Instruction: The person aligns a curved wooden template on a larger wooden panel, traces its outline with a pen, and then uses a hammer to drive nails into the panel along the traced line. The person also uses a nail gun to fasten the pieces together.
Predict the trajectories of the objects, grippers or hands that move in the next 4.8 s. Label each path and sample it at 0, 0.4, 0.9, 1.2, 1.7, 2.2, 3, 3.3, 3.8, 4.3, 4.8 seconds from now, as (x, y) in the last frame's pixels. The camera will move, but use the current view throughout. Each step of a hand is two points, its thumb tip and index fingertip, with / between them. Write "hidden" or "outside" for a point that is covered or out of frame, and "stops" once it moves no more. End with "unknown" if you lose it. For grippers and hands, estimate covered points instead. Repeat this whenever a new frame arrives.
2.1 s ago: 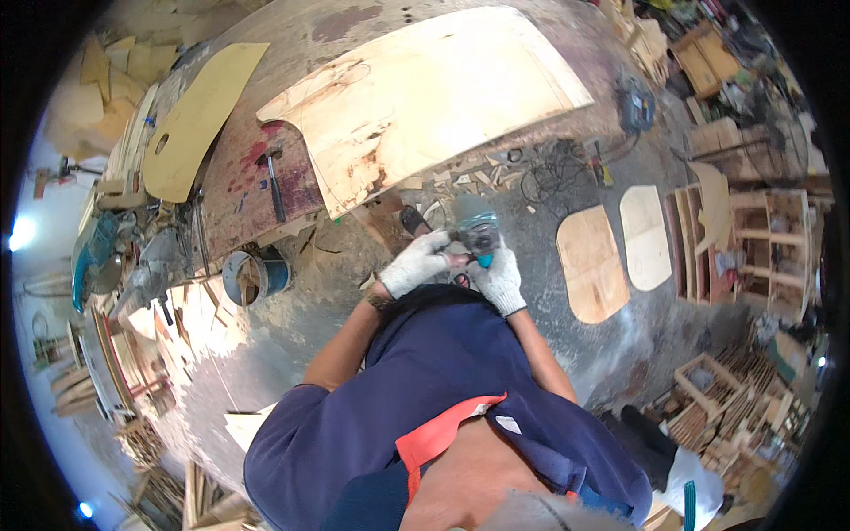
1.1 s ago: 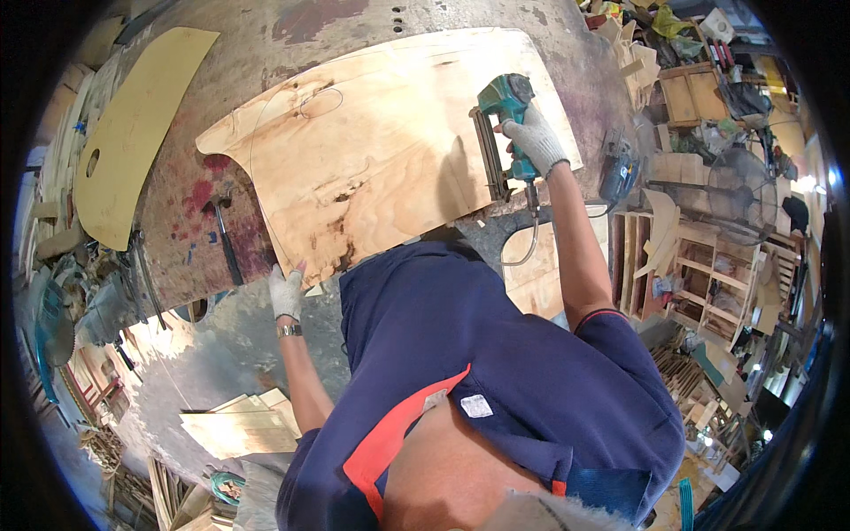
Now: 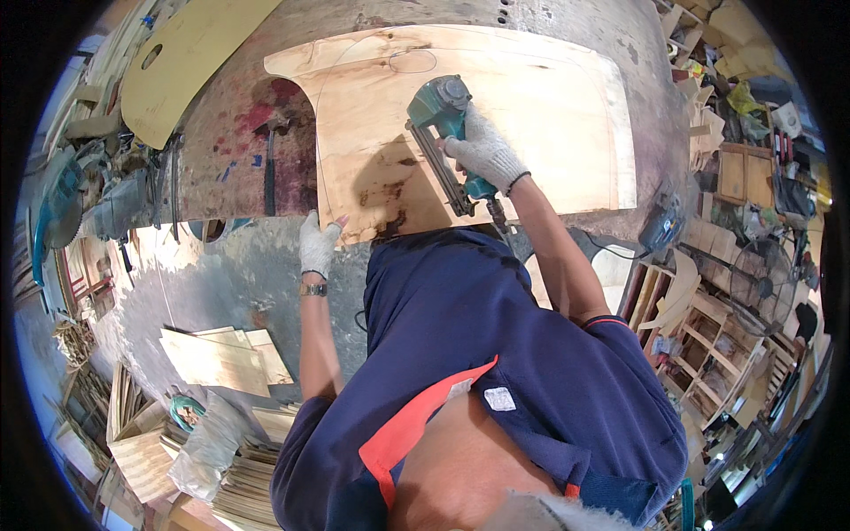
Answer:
curved plywood panel: (458, 130) (456, 127) (464, 115) (464, 115) (464, 115) (464, 115) (464, 115) (464, 115) (464, 115) (482, 122) (491, 125)
teal nail gun: (444, 133) (444, 131) (416, 169) (388, 273) (345, 276) (316, 205) (297, 196) hidden hidden hidden hidden
claw hammer: (270, 165) (270, 165) (270, 165) (270, 165) (270, 165) (293, 136) (295, 133) (312, 184) (535, 186) (569, 156) (570, 142)
left hand: (344, 216)/(333, 212) (347, 217)/(330, 215) (348, 214)/(348, 218) (348, 291)/(369, 259) (333, 302)/(334, 278) (304, 209)/(306, 202) (295, 194)/(295, 193) (378, 250)/(351, 238) (407, 213)/(426, 183) (397, 213)/(417, 182) (399, 226)/(422, 187)
right hand: (447, 142)/(456, 117) (446, 140)/(457, 114) (424, 190)/(418, 148) (418, 279)/(385, 254) (312, 191)/(306, 176) (294, 127)/(302, 120) (299, 130)/(302, 122) (310, 171)/(311, 173) (535, 208)/(535, 202) (556, 182)/(565, 164) (558, 172)/(569, 145)

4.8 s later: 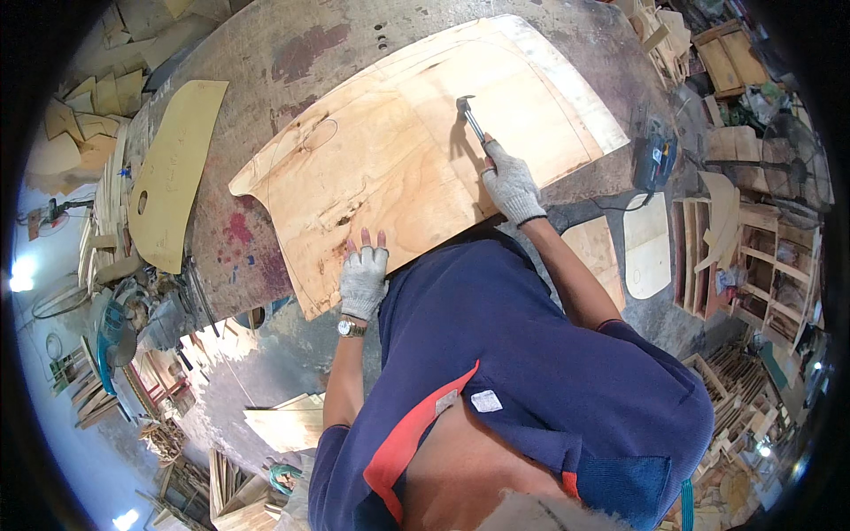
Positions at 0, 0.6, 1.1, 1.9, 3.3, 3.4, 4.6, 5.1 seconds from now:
curved plywood panel: (414, 149) (413, 151) (402, 158) (393, 159) (325, 75) (325, 76) (319, 85) (321, 85)
claw hammer: (477, 130) (480, 116) (444, 125) (346, 196) (417, 66) (427, 65) (298, 193) (309, 192)
left hand: (378, 273)/(380, 233) (376, 268)/(379, 235) (382, 262)/(384, 234) (385, 261)/(386, 249) (235, 64)/(191, 99) (235, 65)/(191, 99) (239, 53)/(197, 87) (238, 50)/(195, 88)
right hand: (491, 163)/(490, 130) (492, 160)/(493, 127) (464, 166)/(456, 134) (385, 204)/(355, 179) (422, 76)/(420, 83) (419, 79)/(417, 84) (323, 194)/(326, 179) (330, 196)/(328, 177)

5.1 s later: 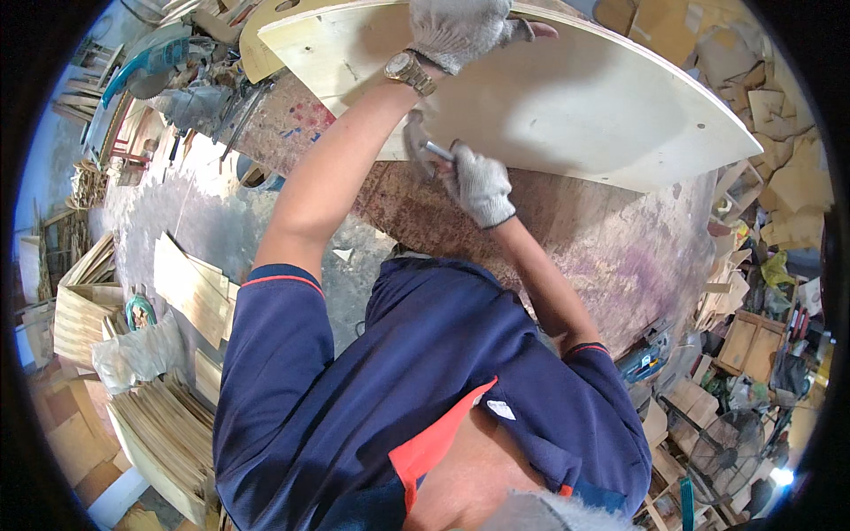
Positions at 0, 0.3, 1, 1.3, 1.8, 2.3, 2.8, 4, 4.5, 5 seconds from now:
curved plywood panel: (525, 100) (522, 99) (543, 96) (546, 96) (532, 96) (523, 94) (507, 93) (503, 108) (489, 113) (436, 122)
claw hammer: (436, 150) (433, 161) (565, 163) (572, 157) (494, 152) (440, 154) (439, 178) (285, 121) stops
left hand: (553, 32)/(499, 7) (553, 30)/(500, 6) (529, 29)/outside (504, 7)/outside (528, 18)/(486, 2) (535, 18)/(498, 3) (539, 16)/(506, 5) (557, 37)/(512, 7) (409, 26)/outside (400, 95)/(377, 73)
right hand: (441, 168)/(454, 155) (444, 169)/(457, 160) (560, 167)/(540, 178) (571, 160)/(551, 172) (484, 156)/(485, 164) (448, 149)/(458, 139) (441, 186)/(450, 177) (623, 149)/(596, 106) (622, 100)/(590, 64) (405, 61)/(416, 74)

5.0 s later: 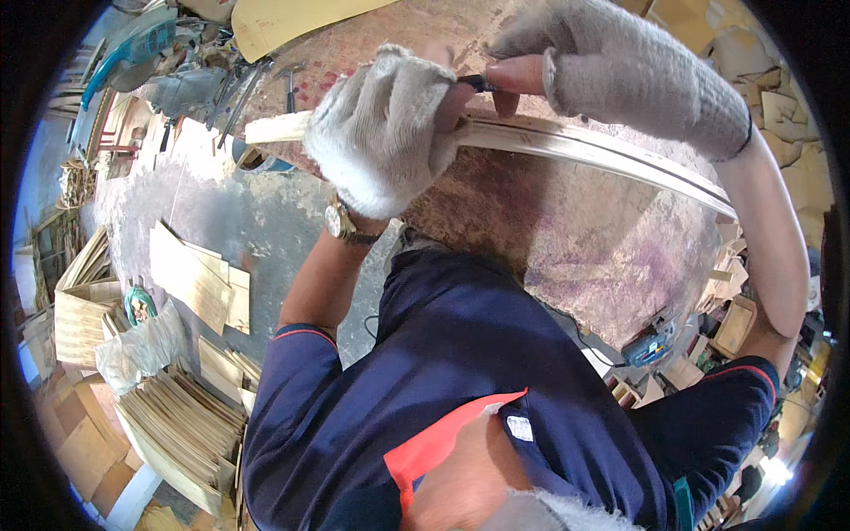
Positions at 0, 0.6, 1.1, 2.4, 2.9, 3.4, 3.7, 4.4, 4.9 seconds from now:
curved plywood panel: (511, 139) (487, 179) (450, 175) (524, 80) (534, 86) stops
blue ballpoint pen: (502, 82) (478, 18) (444, 122) (735, 39) (441, 157) (437, 151) (434, 150) outside outside
blue pen cap: (470, 82) (441, 263) (460, 295) hidden hidden hidden hidden outside outside
left hand: (465, 99)/(445, 72) (446, 283)/(410, 240) (462, 340)/(430, 256) outside outside outside outside outside outside
right hand: (504, 74)/(501, 84) (511, 46)/(484, 40) (426, 113)/(420, 129) (722, 81)/(705, 7) (426, 143)/(426, 131) (429, 140)/(429, 130) (420, 139)/(420, 132) outside outside

